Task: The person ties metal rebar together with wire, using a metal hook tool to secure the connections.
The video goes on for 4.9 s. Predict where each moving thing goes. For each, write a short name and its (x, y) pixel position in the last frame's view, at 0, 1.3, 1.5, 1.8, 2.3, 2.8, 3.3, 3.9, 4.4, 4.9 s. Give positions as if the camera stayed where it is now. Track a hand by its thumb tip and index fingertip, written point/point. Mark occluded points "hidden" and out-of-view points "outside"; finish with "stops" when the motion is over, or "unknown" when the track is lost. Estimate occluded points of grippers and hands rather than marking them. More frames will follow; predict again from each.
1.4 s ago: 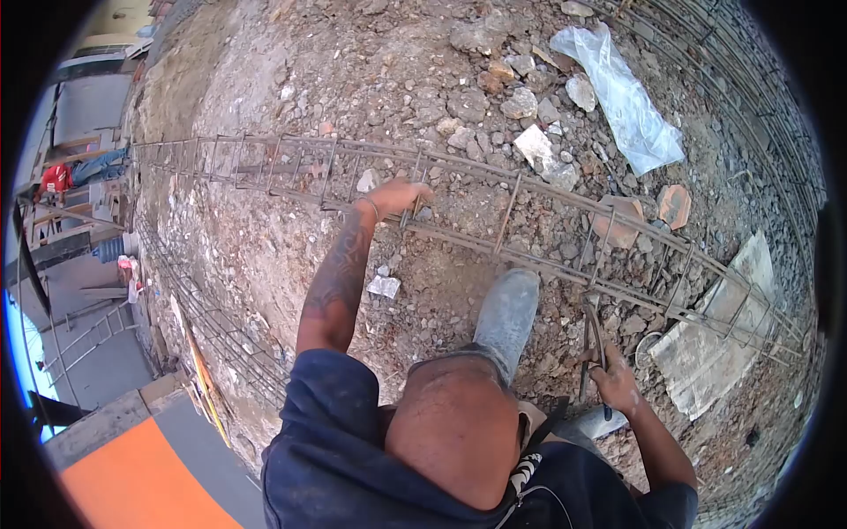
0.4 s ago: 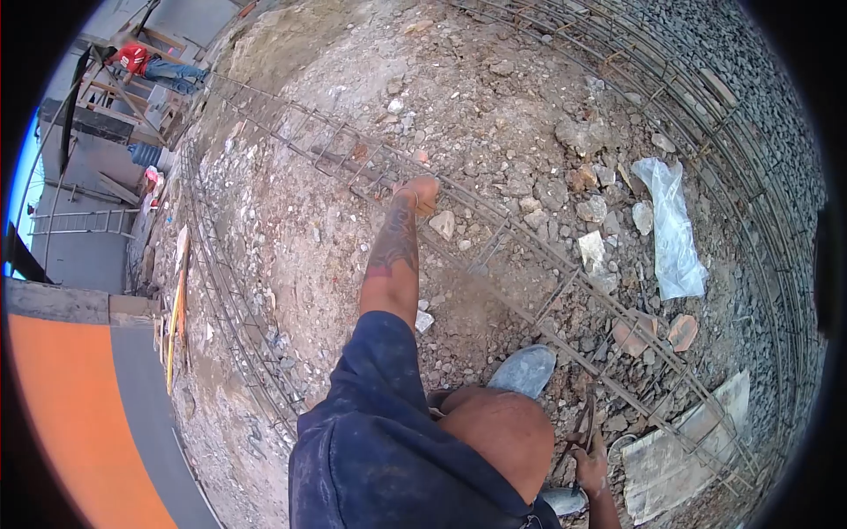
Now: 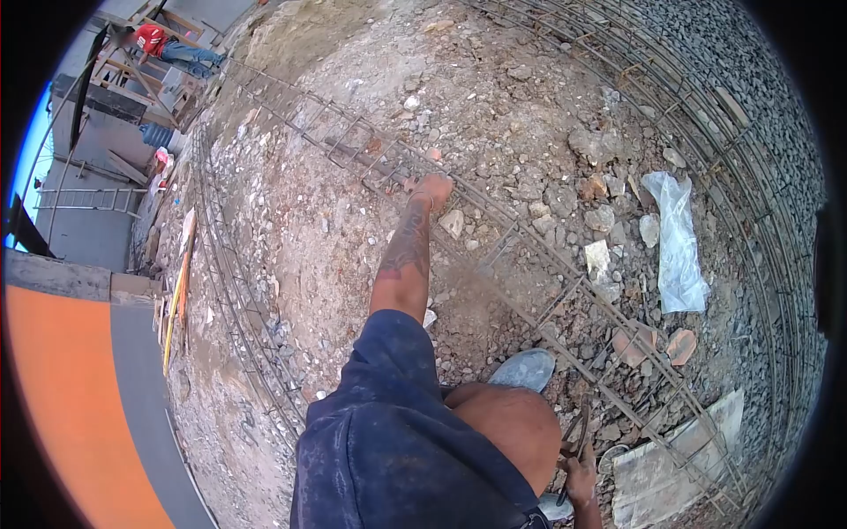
long-handled metal tying pliers: (577, 439) (610, 441) (608, 444) (601, 439) (559, 432) (570, 454) (564, 438) (555, 456) (592, 426) (544, 428)
left hand: (449, 190)/(442, 190) (589, 378)/(601, 376) (616, 363)/(607, 363) (619, 364)/(612, 374) (621, 364)/(613, 371) (614, 358)/(612, 359) (612, 358)/(608, 354) (567, 364)/(579, 356) (562, 365)/(565, 358) (564, 360)/(562, 356)
right hand: (571, 458)/(573, 449) (621, 437)/(609, 430) (611, 431)/(610, 425) (604, 424)/(598, 434) (558, 426)/(564, 428) (577, 432)/(563, 432) (564, 432)/(551, 419) (580, 416)/(562, 432) (596, 433)/(601, 431) (564, 420)/(552, 431)

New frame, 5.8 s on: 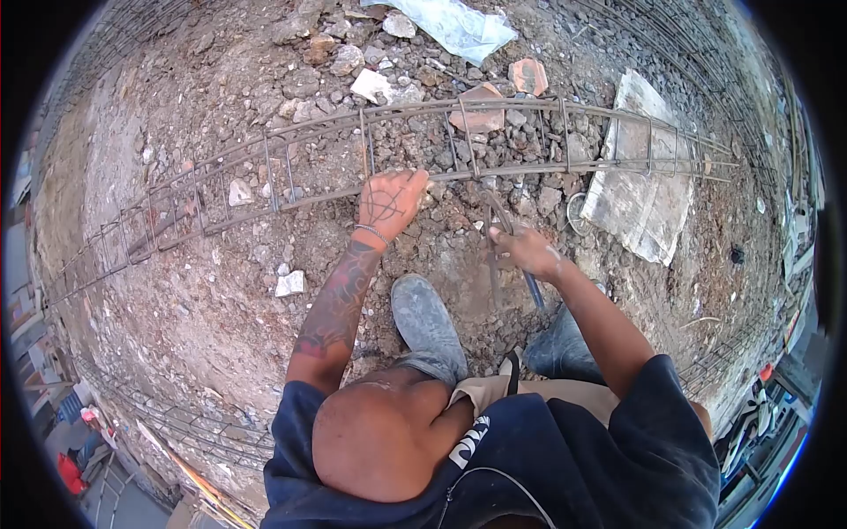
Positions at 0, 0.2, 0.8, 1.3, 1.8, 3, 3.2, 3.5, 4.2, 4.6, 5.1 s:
long-handled metal tying pliers: (506, 251) (512, 248) (512, 254) (405, 159) (543, 162) (518, 251) stops
left hand: (419, 188)/(416, 186) (425, 185)/(417, 183) (421, 185)/(419, 181) (421, 186)/(416, 180) (432, 187)/(425, 178) (461, 208)/(454, 199) (465, 182)/(465, 178) (465, 183)/(467, 174) (469, 188)/(475, 186) (488, 175)/(483, 177) (519, 95)/(514, 89)
right hand: (492, 230)/(487, 241) (491, 233)/(496, 240) (488, 221)/(493, 248) (442, 152)/(429, 160) (525, 169)/(532, 169) (468, 192)/(463, 169) (473, 195)/(464, 163) (479, 162)/(470, 142) (471, 158)/(475, 156) (497, 144)/(499, 141) (516, 257)/(534, 231)

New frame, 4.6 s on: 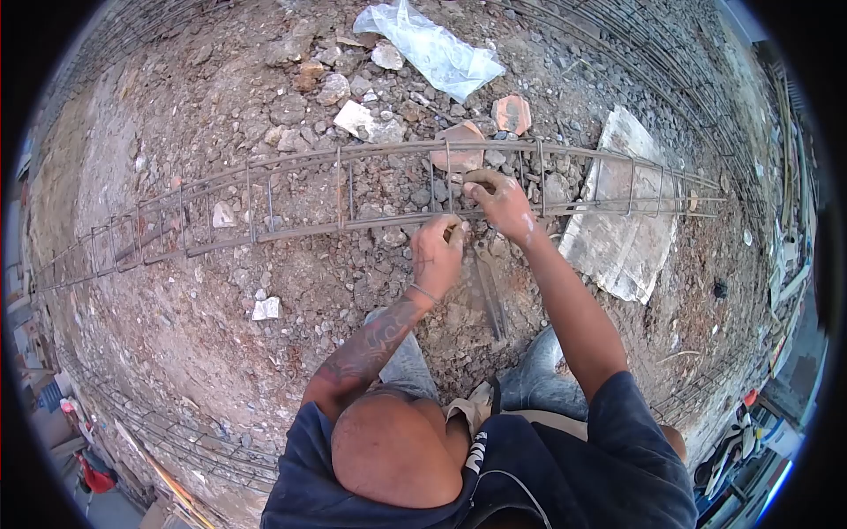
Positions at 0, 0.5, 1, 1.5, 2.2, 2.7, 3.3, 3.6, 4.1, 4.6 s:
long-handled metal tying pliers: (488, 288) (488, 288) (510, 325) (572, 290) (563, 301) (583, 254) (581, 253) (517, 271) (547, 280) (596, 255)
left hand: (459, 220)/(454, 221) (494, 140)/(490, 133) (523, 274)/(502, 246) (566, 248)/(556, 252) (564, 243)/(562, 254) (532, 222)/(528, 160) (517, 208)/(515, 157) (507, 212)/(513, 164) (508, 213)/(512, 167) (519, 208)/(514, 168)
right hand: (470, 188)/(472, 185) (485, 298)/(505, 274) (515, 303)/(515, 290) (570, 272)/(568, 264) (560, 275)/(547, 293) (590, 271)/(606, 282) (583, 275)/(593, 287) (510, 270)/(503, 286) (555, 268)/(528, 276) (586, 260)/(605, 276)

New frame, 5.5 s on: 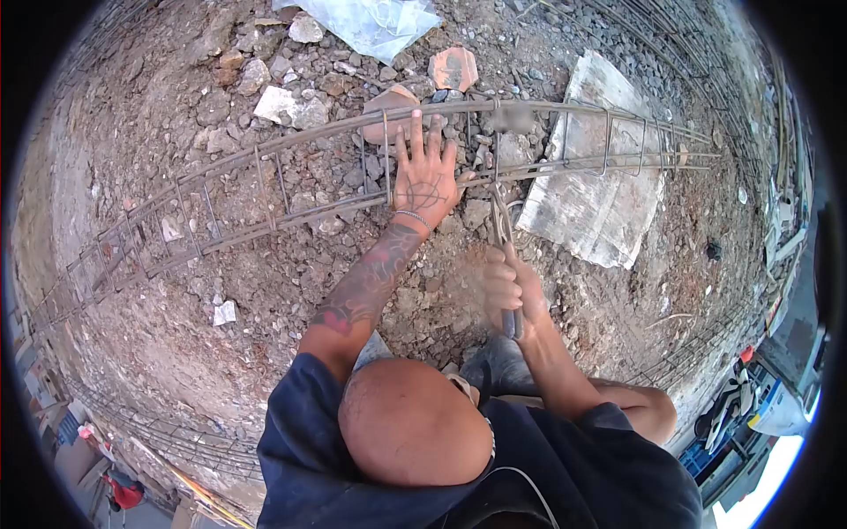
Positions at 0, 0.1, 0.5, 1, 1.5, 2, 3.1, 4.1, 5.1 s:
long-handled metal tying pliers: (506, 258) (526, 248) (503, 264) (510, 275) (514, 265) (513, 267) (505, 269) (505, 269) (418, 293)
left hand: (468, 171)/(448, 140) (466, 173)/(447, 143) (449, 175)/(445, 153) (469, 194)/(462, 163) (489, 191)/(495, 183) (488, 182)/(489, 177) (467, 193)/(458, 183) (465, 196)/(458, 182) (306, 263)/(300, 258)
right hand: (506, 251)/(498, 269) (516, 251)/(514, 267) (499, 265)/(484, 273) (506, 274)/(502, 266) (509, 275)/(511, 270) (508, 277)/(511, 269) (488, 191)/(483, 189) (533, 191)/(532, 180) (418, 304)/(418, 299)

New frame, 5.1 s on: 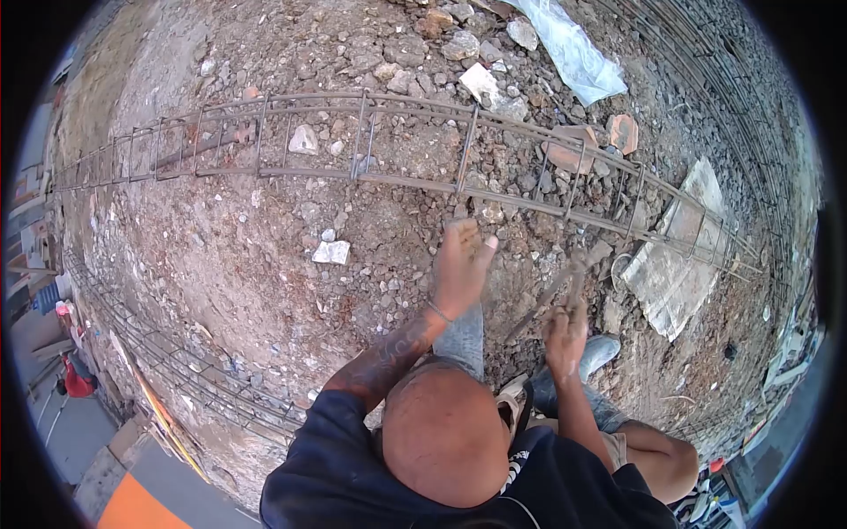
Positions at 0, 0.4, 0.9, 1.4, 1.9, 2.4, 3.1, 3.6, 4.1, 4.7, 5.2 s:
long-handled metal tying pliers: (553, 302) (523, 272) (511, 274) (494, 277) (519, 240) (479, 281) (525, 219) (499, 252) (508, 252) (482, 262) (518, 242)
left hand: (492, 239)/(479, 231) (491, 227)/(490, 232) (487, 216)/(496, 229) (477, 209)/(487, 220) (487, 215)/(505, 221) (487, 222)/(485, 223) (427, 173)/(411, 173) (434, 183)/(434, 173) (445, 202)/(459, 197) (455, 202)/(466, 197) (450, 181)/(446, 185)
right hand: (560, 310)/(557, 306) (501, 251)/(494, 251) (488, 247)/(481, 250) (478, 283)/(471, 304) (529, 254)/(537, 247) (468, 279)/(452, 295) (537, 246)/(548, 248) (509, 273)/(523, 259) (515, 270)/(526, 269) (473, 279)/(477, 297) (539, 274)/(552, 258)

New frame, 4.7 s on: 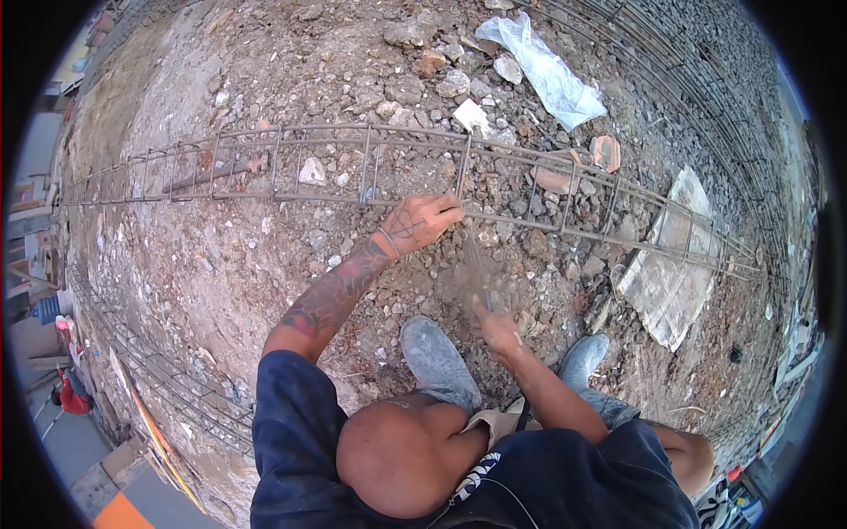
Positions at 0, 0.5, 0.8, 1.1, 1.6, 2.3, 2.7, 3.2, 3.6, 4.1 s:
long-handled metal tying pliers: (480, 282) (513, 261) (502, 300) (513, 298) (513, 298) (513, 298) (513, 298) (556, 277) (556, 105) (489, 94)
left hand: (452, 223)/(462, 218) (447, 207)/(444, 212) (442, 209)/(445, 209) (446, 206)/(444, 198) (448, 208)/(446, 193) (456, 230)/(454, 220) (474, 281)/(460, 280) (435, 221)/(417, 222) (410, 51)/(394, 57) (416, 93)/(407, 104)
right hand: (473, 298)/(477, 317) (535, 291)/(546, 274) (515, 296)/(525, 262) (463, 213)/(462, 209) (464, 221)/(463, 208) (476, 241)/(471, 221) (523, 311)/(519, 283) (557, 289)/(565, 275) (580, 119)/(574, 113) (502, 72)/(497, 77)

